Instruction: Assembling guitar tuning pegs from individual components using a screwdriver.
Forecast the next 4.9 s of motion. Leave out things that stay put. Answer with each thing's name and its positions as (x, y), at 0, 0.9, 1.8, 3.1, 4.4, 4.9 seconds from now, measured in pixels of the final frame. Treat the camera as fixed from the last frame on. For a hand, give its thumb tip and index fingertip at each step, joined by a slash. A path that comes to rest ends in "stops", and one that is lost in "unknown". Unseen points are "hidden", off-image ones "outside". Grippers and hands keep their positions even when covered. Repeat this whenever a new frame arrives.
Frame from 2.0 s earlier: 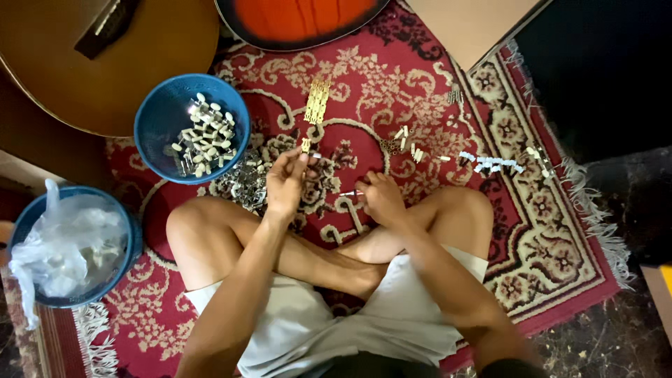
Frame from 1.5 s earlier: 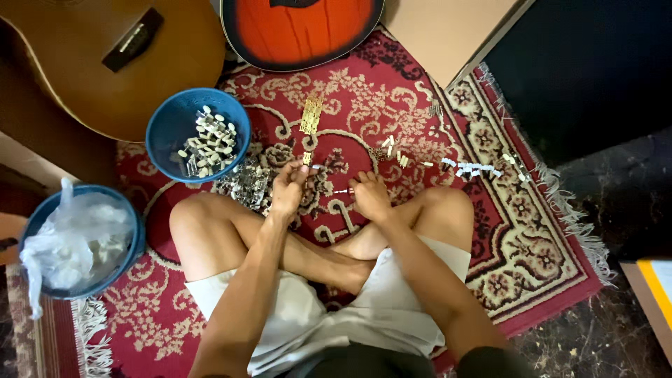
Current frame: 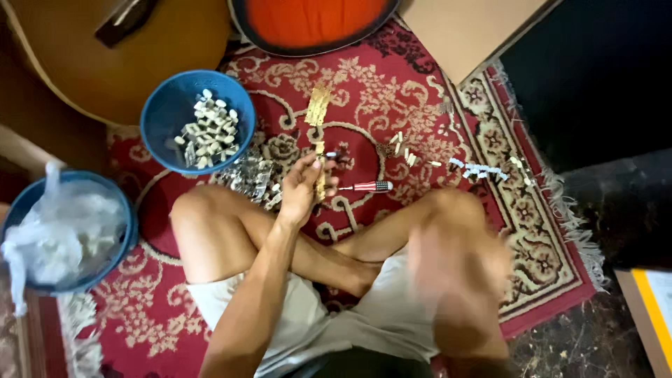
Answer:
gold tuner mounting plate: (320, 171) (319, 146) (318, 149) (320, 156) (339, 159) (339, 159)
left hand: (319, 163)/(321, 155) (317, 151)/(320, 135) (318, 152)/(320, 149) (318, 158)/(322, 151) (342, 167)/(346, 158) (342, 166)/(344, 160)
right hand: (386, 145)/(387, 169) (391, 140)/(392, 136) (374, 163)/(376, 163) (445, 153)/(446, 148) (347, 166)/(348, 164) (346, 164)/(349, 162)

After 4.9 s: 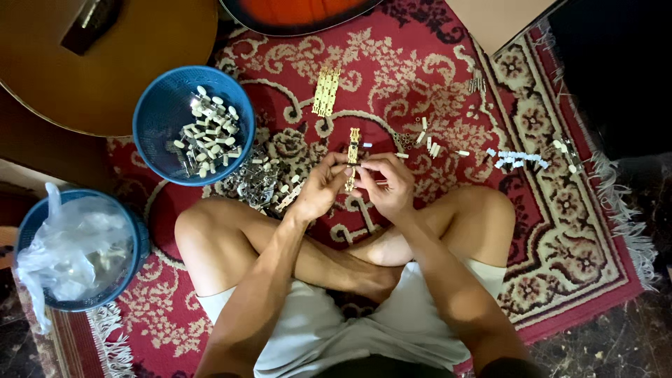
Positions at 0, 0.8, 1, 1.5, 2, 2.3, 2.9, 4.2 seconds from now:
left hand: (355, 168)/(357, 159) (351, 176)/(354, 166) (354, 175)/(357, 164) (348, 177)/(351, 165) (353, 175)/(357, 165) (352, 174)/(356, 164) (346, 175)/(354, 168) (361, 174)/(369, 175)
right hand: (359, 166)/(362, 165) (358, 171)/(355, 167) (362, 170)/(356, 163) (361, 170)/(355, 163) (361, 169)/(358, 166) (360, 169)/(358, 163) (353, 170)/(354, 164) (365, 173)/(360, 183)

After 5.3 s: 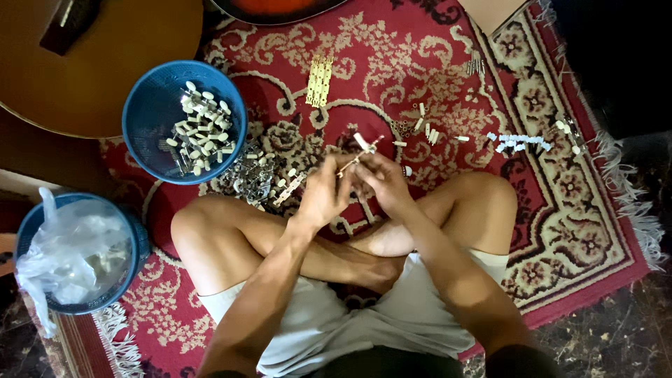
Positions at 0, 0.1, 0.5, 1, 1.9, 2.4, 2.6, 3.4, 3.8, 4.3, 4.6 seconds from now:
gold tuner mounting plate: (359, 156) (363, 157) (355, 152) (353, 157) (354, 157) (355, 157) (355, 157) (354, 156) (326, 140) (322, 142) (342, 146)
tuning key with bluish-white button: hidden hidden (361, 159) (360, 165) hidden hidden hidden (364, 166) (339, 147) (338, 140) (357, 147)
left hand: (357, 176)/(356, 164) (356, 175)/(355, 167) (353, 170)/(357, 162) (346, 166)/(356, 168) (345, 167)/(353, 173) (346, 164)/(356, 173) (348, 166)/(356, 173) (346, 164)/(352, 174) (322, 151)/(332, 154) (331, 150)/(331, 149) (346, 163)/(343, 150)
right hand: (357, 167)/(355, 165) (358, 168)/(355, 165) (360, 167)/(360, 164) (360, 169)/(362, 172) (357, 169)/(363, 182) (359, 166)/(363, 178) (359, 167)/(362, 178) (358, 171)/(360, 181) (411, 141)/(411, 135) (394, 150)/(391, 147) (363, 163)/(363, 152)

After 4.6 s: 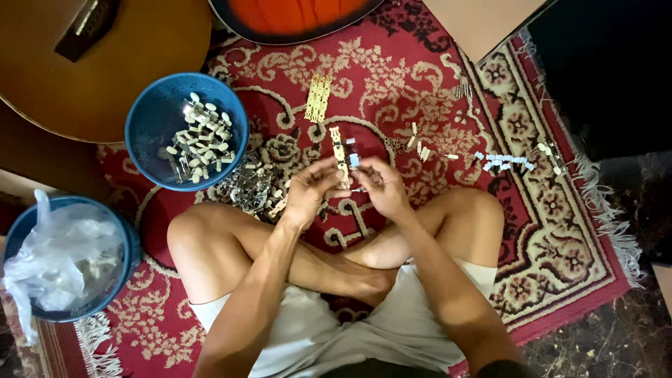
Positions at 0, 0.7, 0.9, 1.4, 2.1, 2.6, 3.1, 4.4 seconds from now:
gold tuner mounting plate: (340, 159) (349, 168) (350, 168) (346, 167) (329, 162) (332, 161) (317, 157) (327, 154)
tuning key with bluish-white button: (354, 160) (361, 171) (363, 170) (360, 167) (343, 163) (346, 161) (329, 155) (340, 155)
left hand: (345, 174)/(341, 161) (353, 183)/(347, 172) (355, 183)/(346, 173) (350, 180)/(344, 168) (331, 171)/(328, 156) (334, 172)/(330, 159) (320, 166)/(317, 154) (331, 168)/(326, 155)
right hand: (359, 175)/(359, 165) (353, 178)/(350, 172) (350, 178)/(352, 171) (353, 176)/(356, 171) (392, 139)/(393, 134) (384, 144)/(387, 139) (358, 179)/(360, 171) (367, 166)/(368, 156)

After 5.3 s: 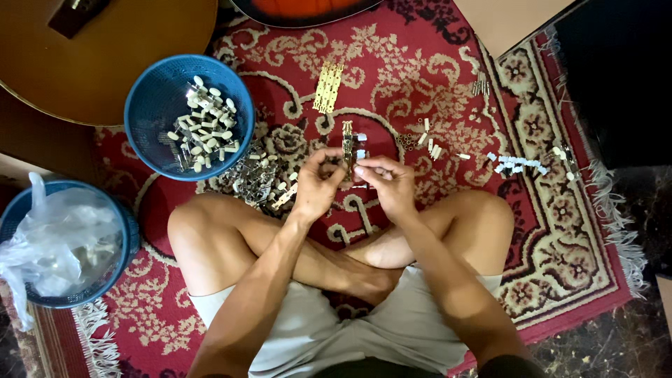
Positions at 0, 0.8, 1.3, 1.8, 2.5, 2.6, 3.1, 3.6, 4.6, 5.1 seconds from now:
gold tuner mounting plate: (348, 152) (353, 158) (356, 158) (356, 159) (358, 158) (358, 160) (352, 164) (352, 165) (335, 163) (344, 160)
tuning key with bluish-white button: (361, 154) (366, 155) (368, 156) (370, 163) (372, 163) (371, 164) (365, 164) (366, 166) (348, 160) (357, 160)
left hand: (349, 169)/(348, 154) (349, 172)/(350, 156) (352, 171)/(353, 156) (357, 178)/(356, 162) (360, 176)/(357, 162) (360, 178)/(357, 166) (357, 180)/(352, 166) (357, 181)/(352, 166) (340, 178)/(335, 162) (349, 178)/(342, 161)
right hand: (357, 172)/(359, 163) (353, 167)/(358, 160) (357, 165)/(365, 162) (359, 165)/(361, 164) (367, 169)/(377, 170) (362, 171)/(373, 170) (356, 171)/(363, 171) (357, 172)/(364, 170) (370, 167)/(372, 161) (368, 160)/(369, 158)

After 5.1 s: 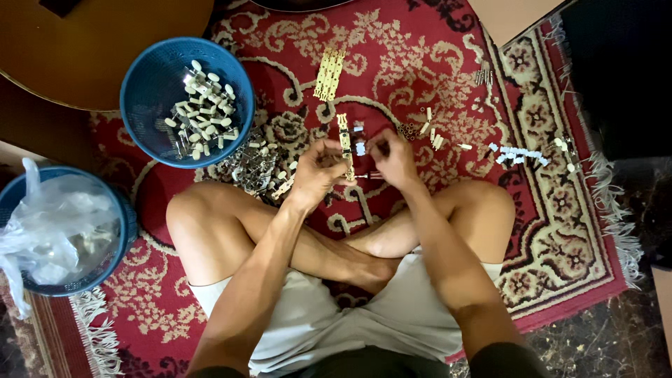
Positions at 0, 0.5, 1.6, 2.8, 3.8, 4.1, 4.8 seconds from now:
gold tuner mounting plate: (346, 148) (347, 148) (357, 161) (356, 159) (357, 159) (350, 155) (350, 154)
stars-and-stripes screwdriver: (378, 175) (378, 175) hidden hidden (379, 181) (389, 161) (397, 154)
tuning key with bluish-white button: (360, 148) (361, 149) hidden hidden (370, 162) (364, 157) (364, 151)
left hand: (351, 166)/(344, 149) (350, 166)/(345, 149) (364, 179)/(355, 163) (361, 179)/(354, 162) (363, 177)/(355, 159) (355, 172)/(347, 154) (354, 169)/(348, 151)
right hand: (370, 149)/(370, 147) (383, 144)/(382, 136) (358, 169)/(361, 169) (362, 170)/(361, 172) (386, 190)/(382, 167) (388, 179)/(388, 160) (387, 164)/(416, 134)

